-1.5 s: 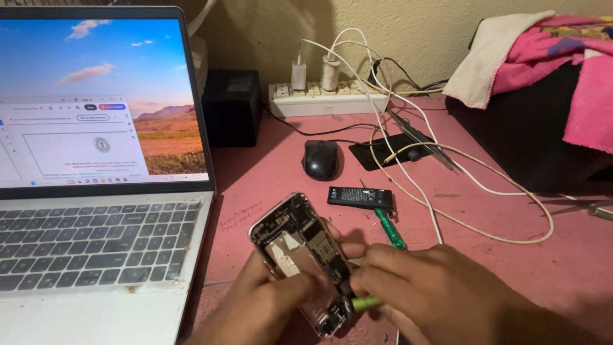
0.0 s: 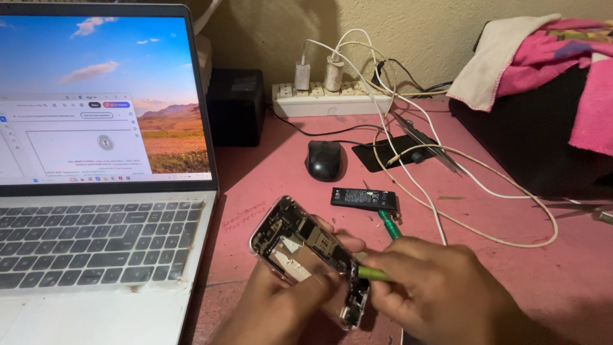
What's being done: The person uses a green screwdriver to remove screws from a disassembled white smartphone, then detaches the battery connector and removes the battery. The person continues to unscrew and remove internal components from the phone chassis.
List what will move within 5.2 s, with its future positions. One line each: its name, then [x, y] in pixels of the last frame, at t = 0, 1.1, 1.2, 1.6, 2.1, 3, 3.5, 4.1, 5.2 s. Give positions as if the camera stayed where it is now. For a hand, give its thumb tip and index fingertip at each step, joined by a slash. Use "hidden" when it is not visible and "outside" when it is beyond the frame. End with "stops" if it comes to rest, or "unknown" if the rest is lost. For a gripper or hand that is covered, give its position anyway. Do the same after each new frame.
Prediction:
opened smartphone chassis: [310, 262] [309, 258] [310, 253] [336, 311] [349, 329] [355, 335] [357, 339] [353, 340] [350, 340]
lime green precision screwdriver: [375, 274] [386, 264] [384, 268] [379, 281] [391, 250] [383, 259] [381, 262] [377, 283] [378, 272]
left hand: [328, 279]/[335, 230] [304, 272]/[312, 221] [322, 266]/[306, 214] [351, 300]/[334, 241] [341, 313]/[340, 301] [353, 304]/[338, 306] [358, 307]/[340, 308] [352, 308]/[342, 315] [349, 316]/[347, 307]
right hand: [376, 289]/[363, 262] [365, 285]/[346, 278] [363, 293]/[345, 293] [362, 297]/[358, 297] [391, 248]/[396, 203] [372, 275]/[380, 213] [375, 282]/[383, 217] [383, 298]/[373, 261] [390, 287]/[369, 257]

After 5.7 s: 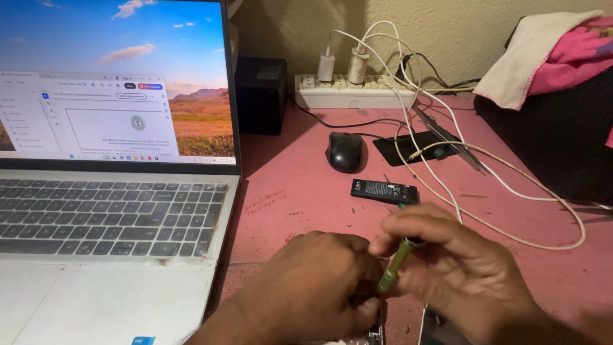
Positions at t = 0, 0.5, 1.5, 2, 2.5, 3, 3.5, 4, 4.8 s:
opened smartphone chassis: [370, 335] [366, 339] [342, 318] stops
lime green precision screwdriver: [397, 263] [408, 252] [398, 251] [399, 251] [399, 250] [400, 251] [398, 256] stops
left hand: [367, 311]/[358, 297] [377, 299]/[364, 295] [360, 280]/[368, 244] [363, 287]/[368, 239] [367, 283]/[378, 236] [347, 283]/[380, 228] [349, 283]/[379, 230] [351, 284]/[377, 228] [359, 296]/[358, 271]
right hand: [411, 271]/[391, 235] [421, 250]/[409, 200] [408, 255]/[399, 209] [408, 255]/[399, 207] [409, 254]/[401, 209] [405, 257]/[401, 209] [402, 263]/[397, 215] [410, 268]/[397, 231] [413, 264]/[396, 229]

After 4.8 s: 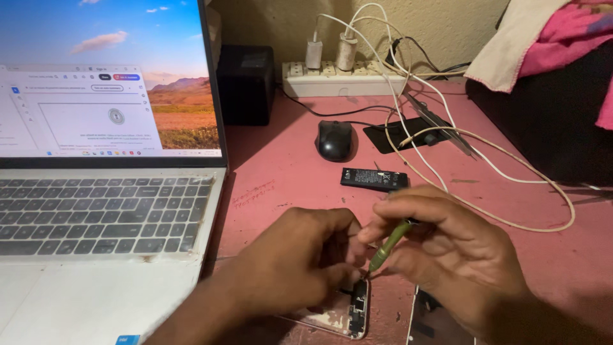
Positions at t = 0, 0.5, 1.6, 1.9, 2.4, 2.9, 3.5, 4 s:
opened smartphone chassis: [333, 310] [329, 288] [309, 243] [312, 268] [331, 271] [349, 269] [371, 294] [350, 312]
lime green precision screwdriver: [389, 244] [415, 213] [424, 199] [423, 234] [413, 212] [420, 203] [478, 176] [427, 202]
left hand: [350, 284]/[348, 260] [314, 314]/[319, 280] [335, 257]/[359, 246] [313, 257]/[362, 304] [323, 253]/[365, 287] [348, 247]/[396, 235] [370, 301]/[412, 268] [346, 330]/[394, 300]
right hand: [402, 251]/[384, 216] [432, 205]/[421, 157] [420, 203]/[409, 165] [390, 242]/[389, 201] [412, 228]/[392, 192] [415, 216]/[403, 181] [470, 182]/[544, 92] [416, 220]/[461, 134]

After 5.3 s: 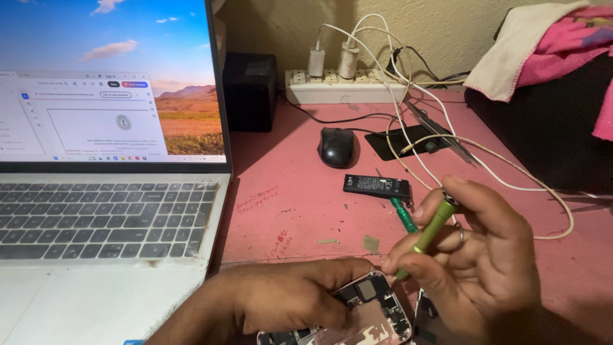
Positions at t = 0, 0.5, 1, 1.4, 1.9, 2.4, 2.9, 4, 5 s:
opened smartphone chassis: [354, 318] [357, 305] [366, 291] [377, 289] [381, 288] [382, 288] [380, 288] [380, 294] [379, 297]
lime green precision screwdriver: [426, 238] [435, 284] [441, 243] [437, 208] [464, 188] [472, 197] [468, 239] [443, 205] [443, 205]
left hand: [344, 333]/[390, 285] [358, 305]/[389, 274] [370, 290]/[349, 241] [388, 296]/[394, 256] [388, 293]/[406, 258] [387, 295]/[410, 251] [386, 296]/[407, 253] [396, 267]/[407, 248] [390, 286]/[402, 257]
right hand: [415, 261]/[462, 181] [414, 286]/[413, 271] [409, 239]/[477, 214] [419, 214]/[476, 164] [455, 187]/[500, 127] [445, 203]/[522, 133] [428, 243]/[504, 188] [420, 212]/[468, 145] [422, 209]/[460, 143]

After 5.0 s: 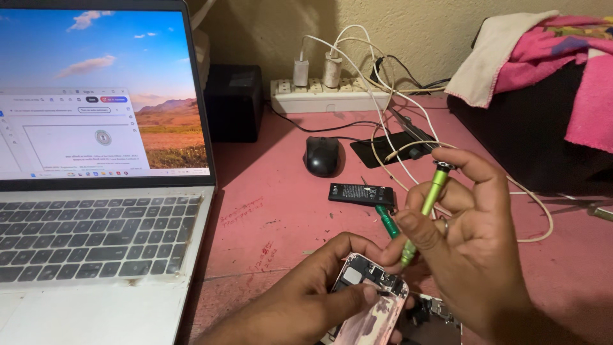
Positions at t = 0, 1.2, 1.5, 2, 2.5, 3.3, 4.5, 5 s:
opened smartphone chassis: [364, 307] [354, 292] [358, 292] [359, 291] [360, 292] [307, 281] [345, 274] [363, 285]
lime green precision screwdriver: [423, 214] hidden hidden hidden [416, 244] [403, 238] [420, 228] [426, 239]
left hand: [375, 295]/[386, 265] [353, 269]/[361, 231] [360, 270]/[362, 230] [358, 273]/[366, 227] [355, 274]/[372, 237] [331, 236]/[349, 230] [355, 250]/[364, 227] [366, 255]/[369, 243]
right hand: [402, 218]/[438, 152] [375, 263]/[369, 246] [373, 259]/[366, 240] [378, 256]/[370, 240] [385, 242]/[379, 232] [387, 245]/[376, 240] [386, 234]/[380, 206] [385, 242]/[379, 225]

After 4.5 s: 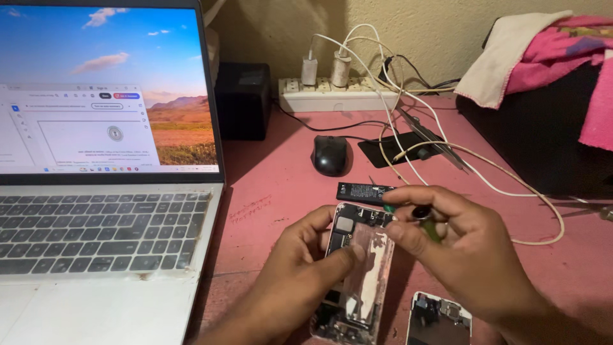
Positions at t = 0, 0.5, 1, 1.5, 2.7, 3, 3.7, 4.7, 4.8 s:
opened smartphone chassis: [353, 273] [372, 284] [366, 286] [367, 285] [366, 285] [366, 285] [367, 284] [365, 295] [354, 292]
lime green precision screwdriver: [429, 228] [436, 239] [443, 252] [449, 257] [442, 253] [440, 252] [434, 251] [439, 248] [445, 252]
left hand: [364, 249]/[373, 226] [375, 254]/[378, 242] [365, 243]/[377, 229] [367, 247]/[380, 229] [364, 247]/[376, 230] [366, 248]/[376, 232] [366, 250]/[376, 229] [369, 251]/[381, 240] [360, 244]/[369, 235]
right hand: [395, 234]/[389, 206] [395, 241]/[389, 224] [392, 256]/[387, 236] [402, 264]/[392, 248] [398, 265]/[388, 244] [397, 261]/[390, 239] [392, 257]/[389, 235] [396, 252]/[391, 240] [402, 237]/[394, 229]

